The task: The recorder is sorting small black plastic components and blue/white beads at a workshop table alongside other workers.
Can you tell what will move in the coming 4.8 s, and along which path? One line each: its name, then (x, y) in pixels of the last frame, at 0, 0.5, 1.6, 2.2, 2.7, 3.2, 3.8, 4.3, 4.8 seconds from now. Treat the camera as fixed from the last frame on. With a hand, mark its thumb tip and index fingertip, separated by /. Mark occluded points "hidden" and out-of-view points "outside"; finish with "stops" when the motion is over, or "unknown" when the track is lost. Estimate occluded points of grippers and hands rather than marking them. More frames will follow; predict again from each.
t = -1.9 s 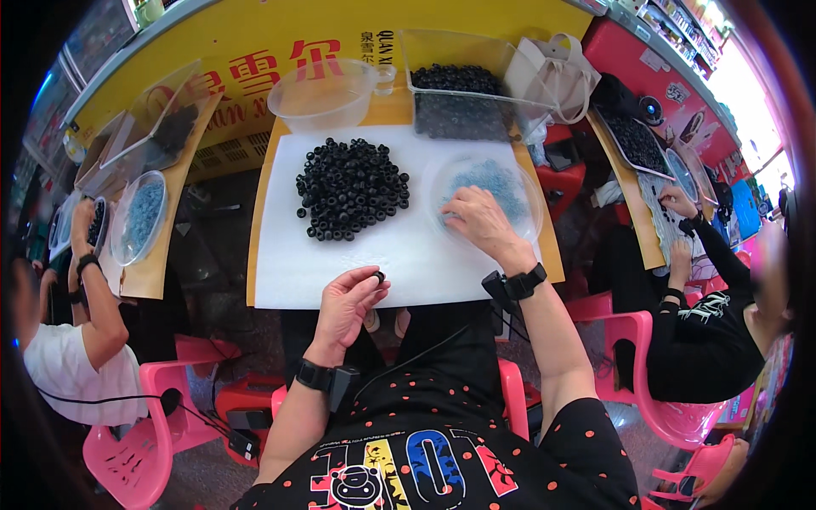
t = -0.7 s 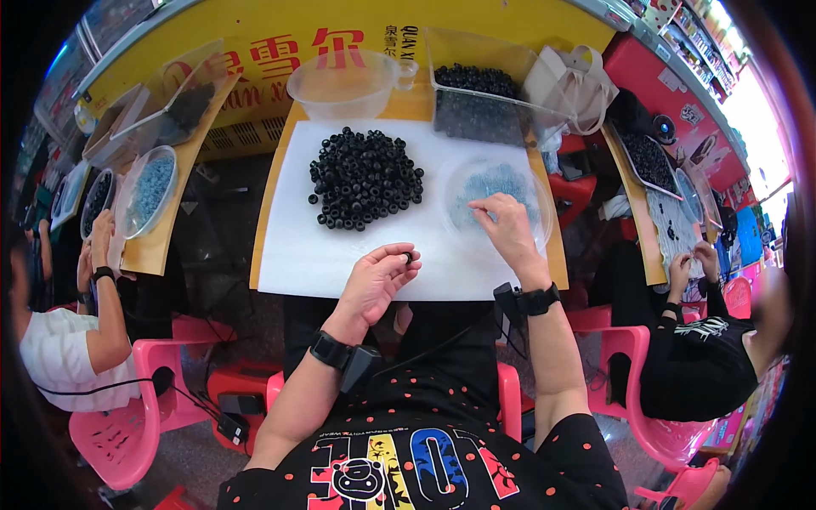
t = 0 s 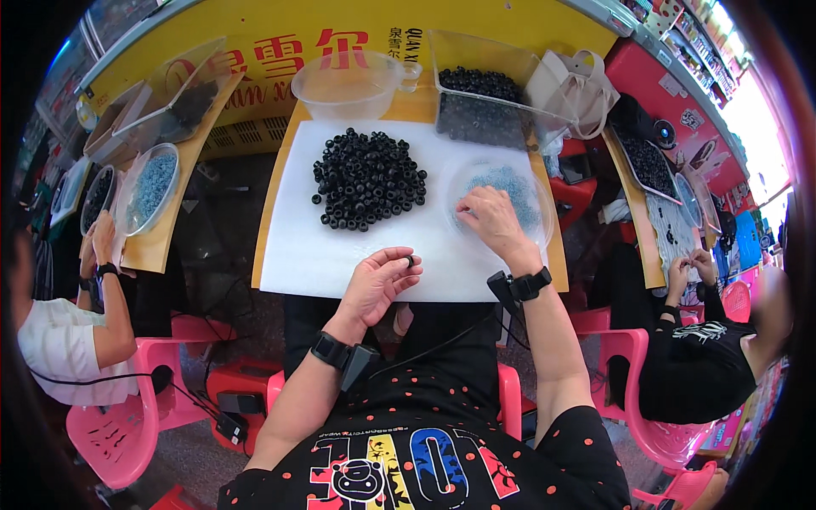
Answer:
black plastic ring: (409, 261) (411, 259) (423, 244) (417, 279) (334, 272) (325, 273) (332, 267) (333, 237) (357, 255)
tiny translucent blue bead: hidden (467, 200) (453, 233) (420, 276) hidden hidden hidden hidden hidden
left hand: (404, 261)/(409, 251) (405, 260)/(411, 251) (417, 246)/(425, 233) (409, 284)/(419, 270) (324, 279)/(332, 263) (315, 277)/(322, 263) (319, 273)/(328, 258) (322, 244)/(329, 231) (346, 261)/(352, 247)
right hand: (465, 216)/(465, 213) (476, 212)/(470, 197) (460, 236)/(457, 219) (423, 289)/(415, 257) (389, 219)/(384, 212) (425, 143)/(422, 142) (397, 136)/(403, 135) (392, 133)/(395, 130) (386, 249)/(378, 237)

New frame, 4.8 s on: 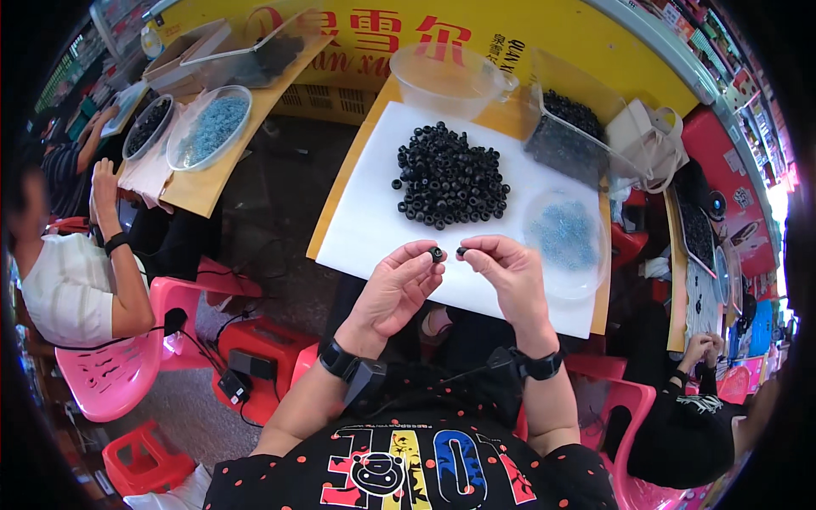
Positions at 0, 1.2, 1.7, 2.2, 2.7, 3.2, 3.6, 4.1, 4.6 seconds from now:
black plastic ring: (436, 254) (447, 266) (456, 285) (451, 300) (457, 263) (456, 265) (455, 267) (454, 268) (496, 220)
small black plastic insert: (462, 252) (452, 270) hidden hidden hidden hidden hidden hidden hidden
left hand: (425, 256)/(432, 244) (439, 269)/(445, 252) (449, 282)/(458, 250) (449, 299)/(462, 268) (453, 267)/(452, 236) (447, 277)/(439, 219) (445, 282)/(445, 248) (448, 271)/(426, 215) (445, 248)/(440, 229)
right hand: (468, 255)/(462, 241) (458, 278)/(458, 267) (451, 299)/(449, 272) (454, 314)/(460, 288) (455, 280)/(457, 254) (443, 220)/(448, 203) (426, 227)/(427, 197) (460, 221)/(455, 195) (501, 230)/(502, 205)

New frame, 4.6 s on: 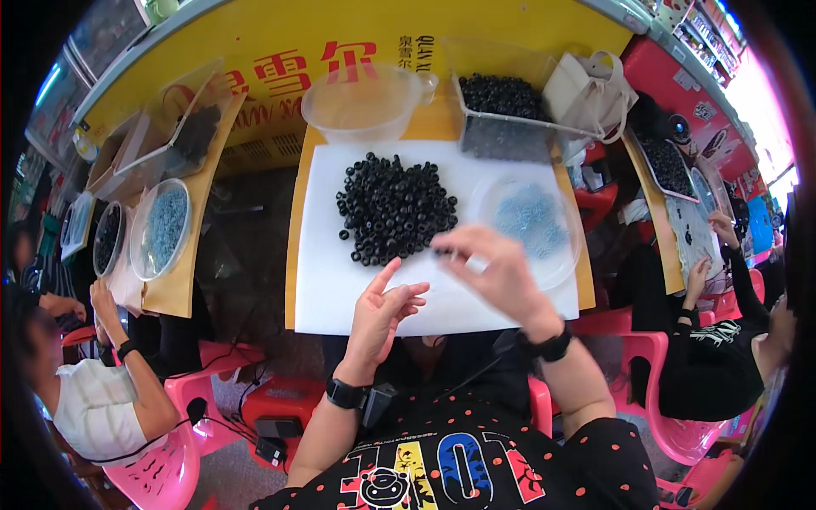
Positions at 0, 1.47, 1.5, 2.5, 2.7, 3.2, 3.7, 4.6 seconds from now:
tiny translucent blue bead: hidden hidden hidden (487, 186) (490, 189) (495, 196) (438, 268) hidden
left hand: (406, 287)/(399, 263) (409, 285)/(411, 274) (408, 285)/(410, 275) (409, 284)/(412, 274) (408, 283)/(411, 273) (406, 279)/(411, 270) (420, 284)/(422, 270) (408, 283)/(413, 271)
right hand: (450, 259)/(445, 236) (510, 176)/(511, 178) (510, 178)/(510, 180) (496, 193)/(491, 185) (496, 195)/(493, 191) (498, 201)/(496, 198) (446, 272)/(443, 262) (449, 251)/(441, 237)

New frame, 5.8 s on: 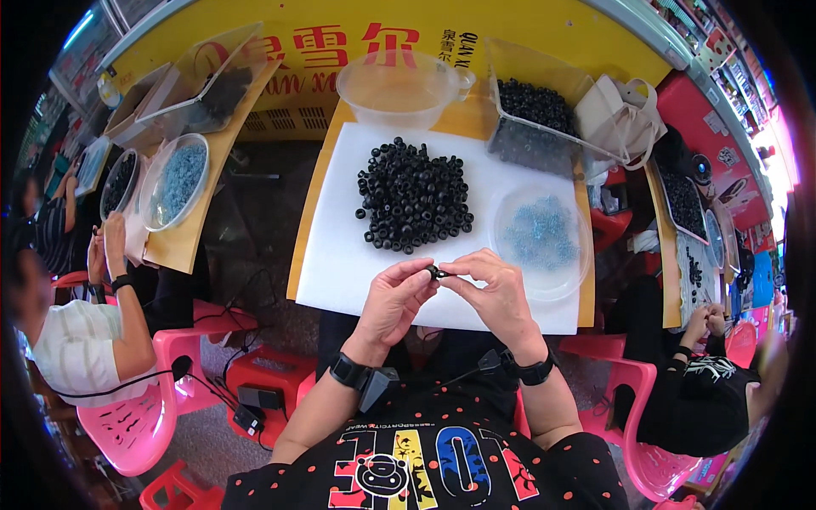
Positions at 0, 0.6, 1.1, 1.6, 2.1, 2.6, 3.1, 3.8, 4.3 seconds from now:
black plastic ring: (432, 272) (436, 280) (441, 295) (432, 277) (434, 281) (439, 304) (437, 321) (595, 111) hidden
small black plastic insert: (441, 274) (440, 284) (443, 296) (442, 282) (437, 285) hidden hidden hidden hidden
left hand: (423, 274)/(428, 261) (427, 280)/(436, 264) (432, 290)/(436, 256) (420, 275)/(425, 268) (424, 282)/(430, 270) (433, 303)/(439, 269) (432, 317)/(443, 288) (406, 269)/(417, 258) (409, 271)/(417, 263)
right hand: (446, 283)/(444, 268) (443, 296)/(443, 275) (440, 311)/(431, 283) (447, 290)/(449, 277) (442, 294)/(448, 286) (435, 320)/(431, 294) (433, 330)/(428, 310) (596, 125)/(597, 102) (475, 220)/(474, 212)

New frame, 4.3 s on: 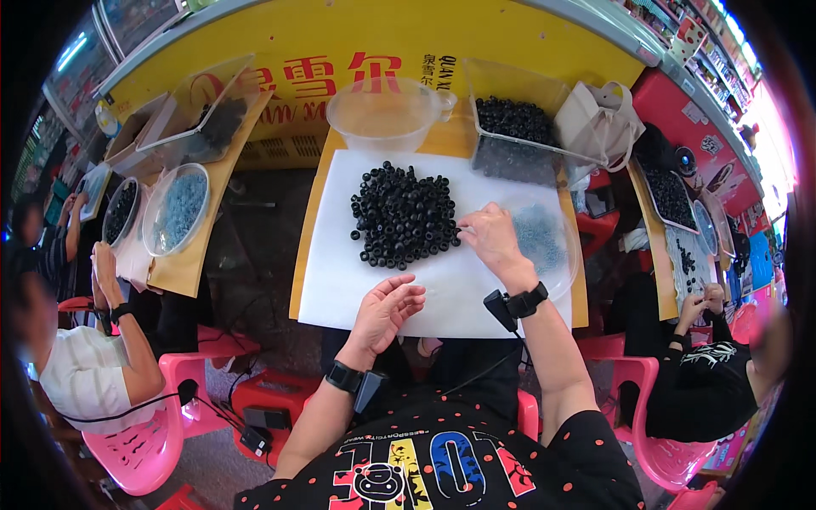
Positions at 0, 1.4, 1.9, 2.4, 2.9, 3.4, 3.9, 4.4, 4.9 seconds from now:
black plastic ring: hidden (411, 291) (411, 290) (416, 288) (449, 275) (460, 285) (439, 314) (405, 284) (411, 283)
tiny translucent blue bead: hidden hidden hidden hidden (499, 247) (468, 283) hidden hidden hidden
left hand: (404, 286)/(411, 278) (406, 291)/(413, 284) (405, 292)/(410, 282) (408, 289)/(413, 279) (442, 278)/(447, 266) (451, 289)/(457, 277) (432, 311)/(443, 302) (395, 284)/(404, 275) (400, 284)/(409, 275)
right hand: (464, 234)/(463, 227) (492, 216)/(489, 210) (496, 257)/(495, 252) (494, 252)/(492, 250) (502, 256)/(501, 247) (475, 289)/(475, 282) (444, 312)/(447, 299) (457, 236)/(454, 232) (450, 242)/(449, 240)

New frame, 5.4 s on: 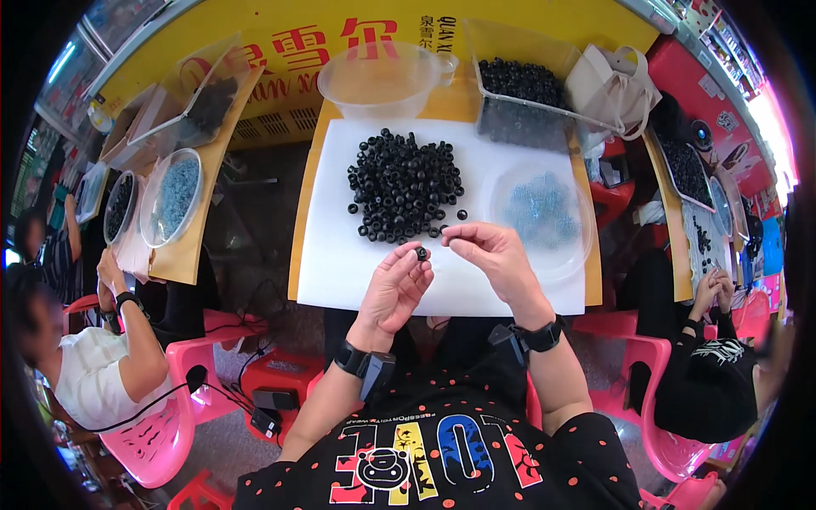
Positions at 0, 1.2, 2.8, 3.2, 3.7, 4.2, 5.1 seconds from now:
black plastic ring: (421, 252) (444, 265) (440, 280) hidden hidden hidden hidden
small black plastic insert: (444, 231) (448, 268) hidden hidden hidden hidden hidden
left hand: (409, 254)/(415, 244) (434, 267)/(439, 254) (438, 288)/(426, 234) (434, 286)/(426, 260) (434, 289)/(430, 268) (427, 269)/(406, 233) (412, 257)/(419, 247)
right hand: (453, 244)/(445, 232) (452, 274)/(452, 263) (441, 269)/(438, 236) (407, 247)/(401, 210) (399, 251)/(388, 226) (434, 282)/(428, 261) (462, 229)/(460, 217)

